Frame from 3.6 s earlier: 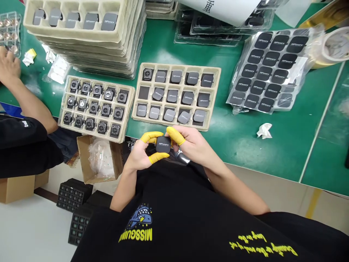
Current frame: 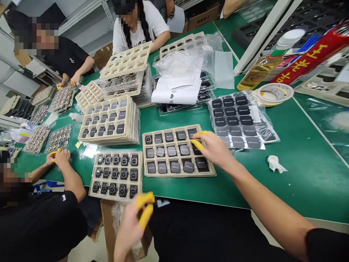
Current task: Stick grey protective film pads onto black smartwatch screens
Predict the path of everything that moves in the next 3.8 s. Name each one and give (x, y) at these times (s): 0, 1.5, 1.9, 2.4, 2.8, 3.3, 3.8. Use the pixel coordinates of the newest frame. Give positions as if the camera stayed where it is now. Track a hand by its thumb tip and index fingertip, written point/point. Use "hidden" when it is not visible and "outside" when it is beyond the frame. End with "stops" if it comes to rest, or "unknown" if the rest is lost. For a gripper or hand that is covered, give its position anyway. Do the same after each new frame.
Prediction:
black square smartwatch: hidden (196, 188) (193, 202) (197, 199) (195, 200) (194, 195) (217, 189)
right hand: (194, 142)/(191, 142) (209, 190)/(196, 184) (204, 200)/(192, 195) (211, 192)/(209, 193) outside outside (268, 175)/(262, 170)

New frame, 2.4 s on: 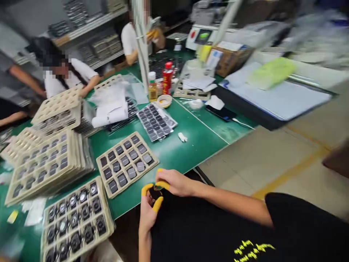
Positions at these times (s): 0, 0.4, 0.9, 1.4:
black square smartwatch: (155, 194) (157, 196) (154, 192) (160, 176)
left hand: (162, 196)/(153, 186) (162, 199)/(153, 188) (159, 192)/(150, 185) (167, 182)/(158, 169)
right hand: (160, 181)/(159, 183) (198, 98)/(202, 95) (196, 100)/(200, 99) (181, 150)/(179, 149)

